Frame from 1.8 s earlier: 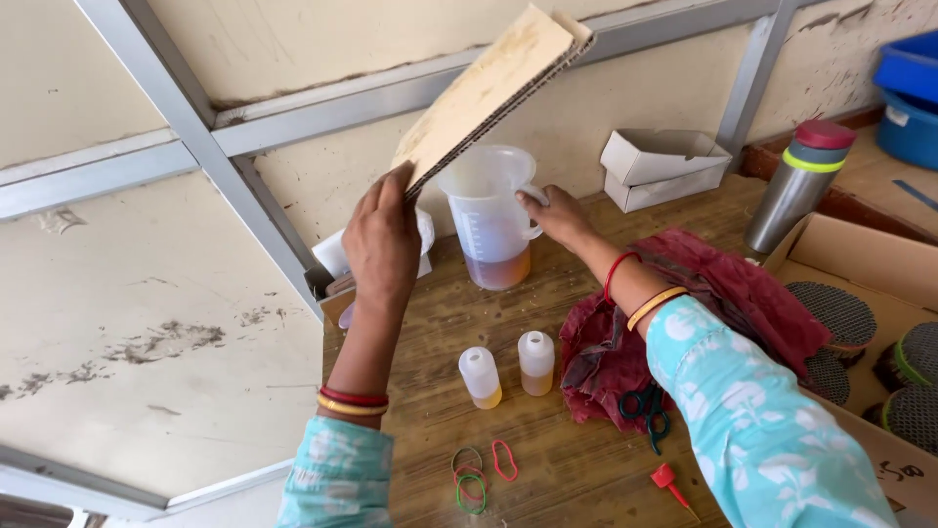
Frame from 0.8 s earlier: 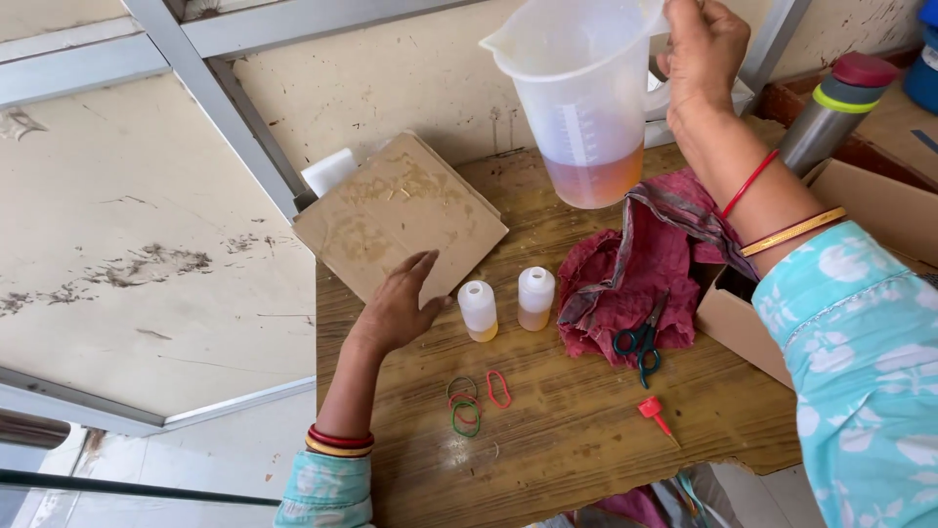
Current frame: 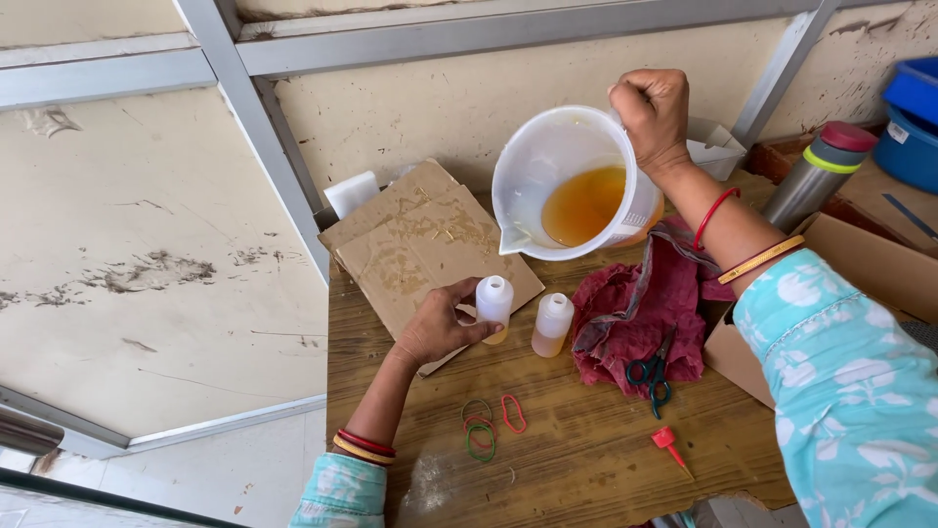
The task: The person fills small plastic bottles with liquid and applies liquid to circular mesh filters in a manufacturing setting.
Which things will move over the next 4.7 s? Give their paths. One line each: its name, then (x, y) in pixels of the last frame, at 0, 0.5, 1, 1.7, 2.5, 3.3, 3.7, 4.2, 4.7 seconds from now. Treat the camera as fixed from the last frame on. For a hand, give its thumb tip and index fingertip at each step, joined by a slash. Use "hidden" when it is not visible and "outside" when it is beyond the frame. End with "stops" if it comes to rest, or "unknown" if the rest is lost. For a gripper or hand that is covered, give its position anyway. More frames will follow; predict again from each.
translucent plastic measuring jug: (575, 183) (567, 198) (565, 202) (564, 204) (565, 199) stops
right hand: (619, 89)/(633, 117) (596, 97)/(617, 120) (589, 101)/(608, 125) (588, 105)/(604, 124) (587, 97)/(603, 115) stops

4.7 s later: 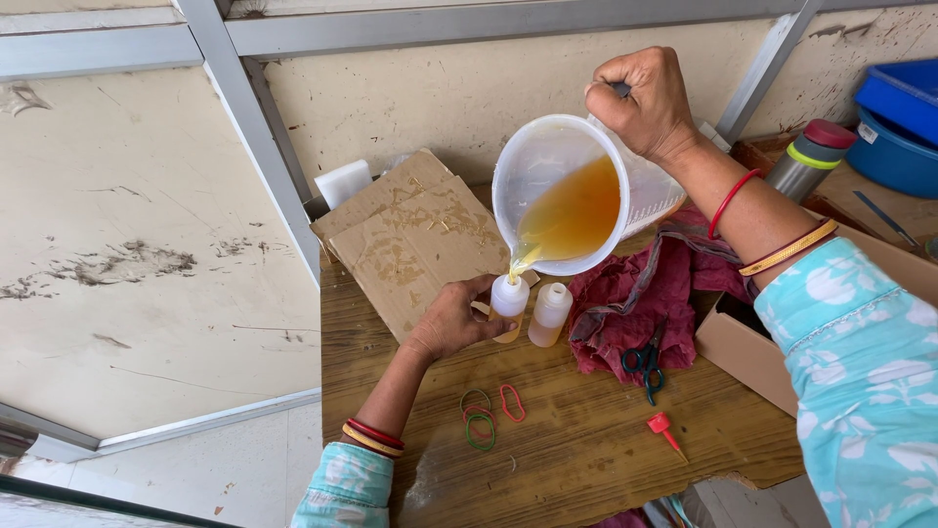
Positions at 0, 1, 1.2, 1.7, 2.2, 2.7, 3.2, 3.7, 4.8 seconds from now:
translucent plastic measuring jug: (572, 194) (574, 194) (574, 195) (576, 195) (581, 194) (587, 201) (590, 202) (599, 201) (634, 195)
small plastic bottle: (507, 308) (508, 307) (508, 307) (506, 305) (508, 302) (511, 298) (518, 290) (503, 275) (500, 306)
left hand: (512, 328)/(508, 288) (510, 327)/(509, 286) (511, 328)/(509, 286) (511, 325)/(507, 283) (513, 322)/(509, 280) (518, 319)/(511, 277) (527, 307)/(515, 271) (515, 289)/(499, 261) (534, 329)/(504, 264)
right hand: (598, 91)/(614, 111) (603, 90)/(621, 111) (604, 92)/(623, 111) (612, 94)/(632, 117) (621, 99)/(641, 123) (635, 114)/(650, 139) (646, 119)/(649, 149) (659, 120)/(664, 149) (704, 120)/(704, 151)

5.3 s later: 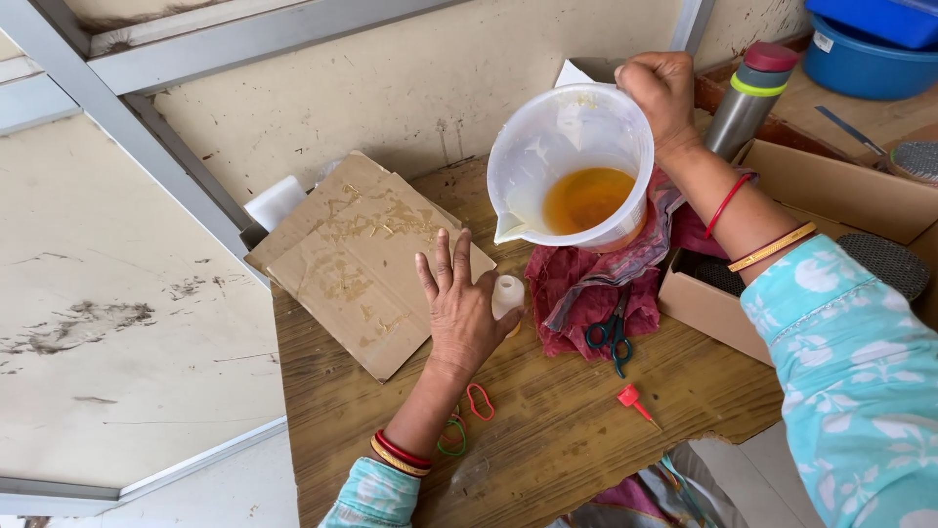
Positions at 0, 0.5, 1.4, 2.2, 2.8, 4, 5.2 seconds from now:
translucent plastic measuring jug: (575, 167) (552, 198) (523, 223) stops
small plastic bottle: (507, 299) (482, 344) (477, 351) stops
left hand: (519, 314)/(493, 276) (497, 354)/(475, 313) (493, 364)/(466, 319) stops
right hand: (625, 72)/(630, 106) (580, 84)/(596, 111) (527, 105)/(554, 121) (519, 108)/(544, 126) (516, 109)/(537, 125) stops

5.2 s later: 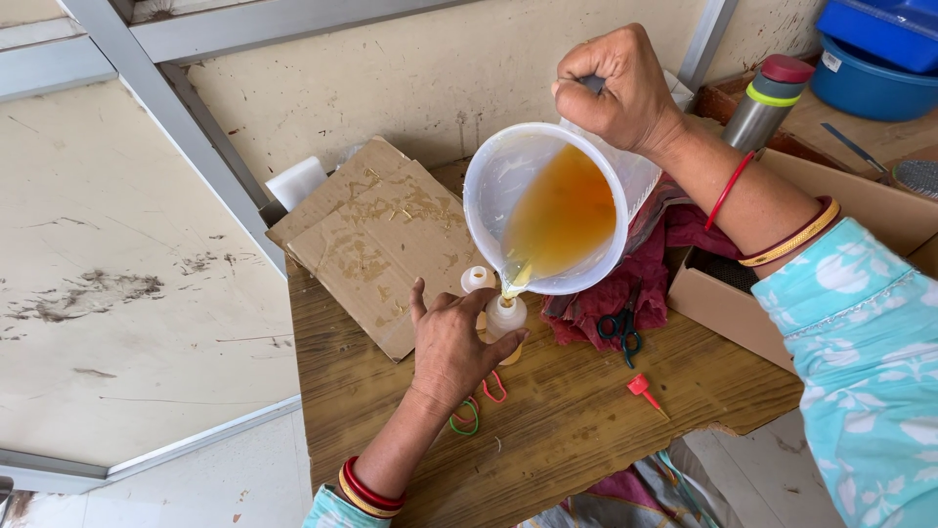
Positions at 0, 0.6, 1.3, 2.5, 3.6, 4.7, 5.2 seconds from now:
translucent plastic measuring jug: (555, 207) (555, 208) (556, 209) (555, 212) (562, 209) (566, 212) (579, 188)
small plastic bottle: (506, 327) (506, 327) (506, 326) (506, 327) (507, 327) (509, 325) (519, 308)
left hand: (522, 338)/(496, 292) (522, 339)/(497, 293) (523, 338)/(497, 293) (522, 338)/(498, 295) (522, 338)/(495, 293) (523, 335)/(496, 290) (528, 311)/(501, 271)
right hand: (567, 90)/(580, 103) (566, 92)/(580, 106) (568, 93)/(581, 106) (567, 98)/(583, 109) (582, 94)/(600, 112) (600, 103)/(607, 126) (641, 85)/(647, 120)

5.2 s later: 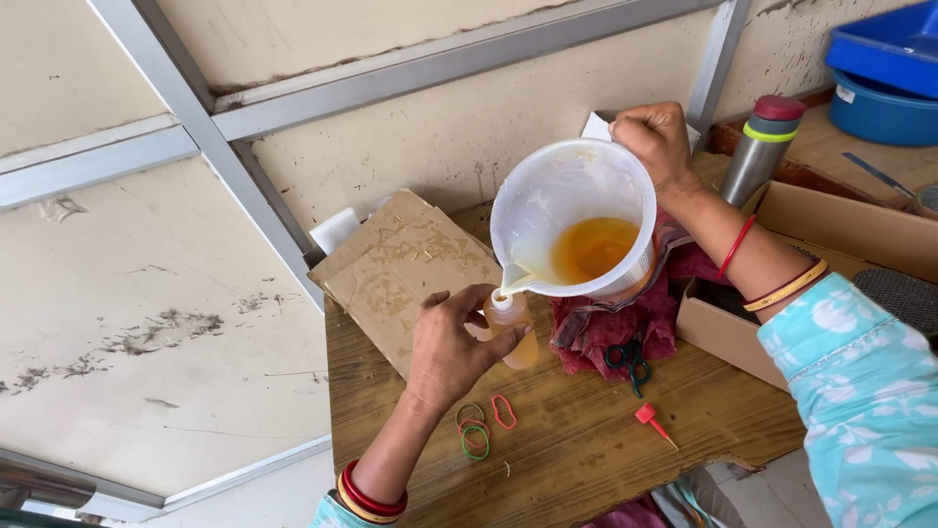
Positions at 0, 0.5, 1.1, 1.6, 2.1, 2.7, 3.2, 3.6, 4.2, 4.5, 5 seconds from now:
translucent plastic measuring jug: (576, 220) (588, 218) (537, 188) (531, 187) (509, 216) stops
stained cardboard sheet: (421, 287) (421, 287) (421, 287) (421, 287) (394, 281) (536, 150) (501, 162) (501, 162) (501, 162) (501, 162) hidden
stained cardboard sheet: (378, 233) (378, 233) (378, 233) (378, 233) (378, 233) (378, 233) (378, 233) (378, 233) (359, 251) (345, 189) hidden
small plastic bottle: (511, 329) (487, 301) (551, 380) (531, 370) stops
left hand: (524, 333)/(500, 297) (504, 311)/(473, 273) (564, 396)/(541, 355) (414, 336)/(367, 314) (342, 318)/(339, 316) (488, 197)/(500, 181) (486, 266)/(487, 240) (381, 340)/(353, 311) (324, 292)/(321, 292) (314, 241)/(320, 235) unknown
right hand: (620, 128)/(630, 157) (641, 123)/(648, 153) (601, 131)/(602, 153) (596, 140)/(605, 146) (665, 214)/(676, 172) (783, 490)/(775, 472) (758, 527)/(750, 511) (625, 427)/(609, 402) (696, 481)/(685, 462) (689, 492)/(674, 467) (662, 474)/(640, 450)

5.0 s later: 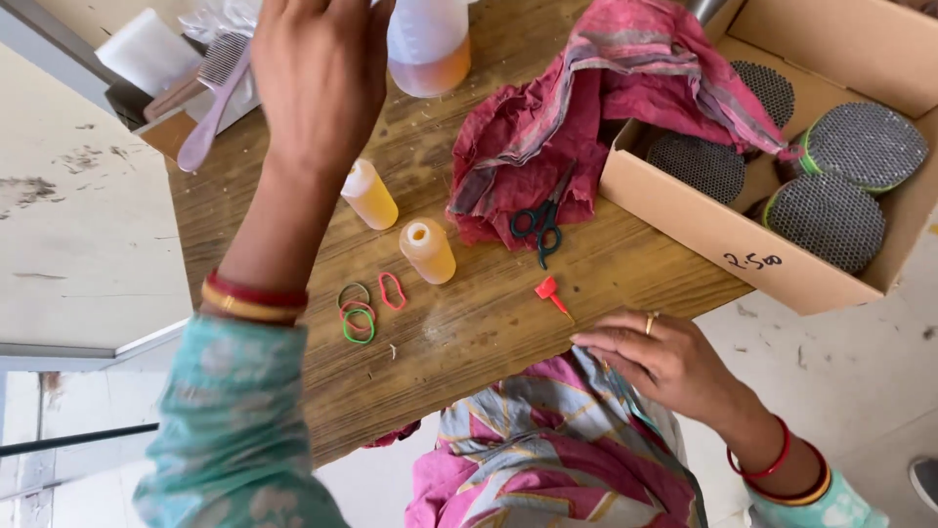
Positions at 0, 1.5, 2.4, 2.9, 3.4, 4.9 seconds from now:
small plastic bottle: (368, 195) (368, 195) (368, 195) (368, 195) (368, 195) (350, 224)
small plastic bottle: (427, 251) (467, 287) (326, 236) (272, 210) (274, 218) (274, 218)
red nozzle cap: (550, 290) (464, 268) (300, 208) (245, 183) stops
dark red cloth: (586, 117) (586, 117) (586, 117) (586, 117) (586, 117) (594, 65)
right hand: (601, 357)/(580, 336) (478, 293)/(463, 262) (534, 231)/(509, 202) (568, 270)/(548, 244) (586, 256)/(570, 233) (544, 47)/(535, 51)

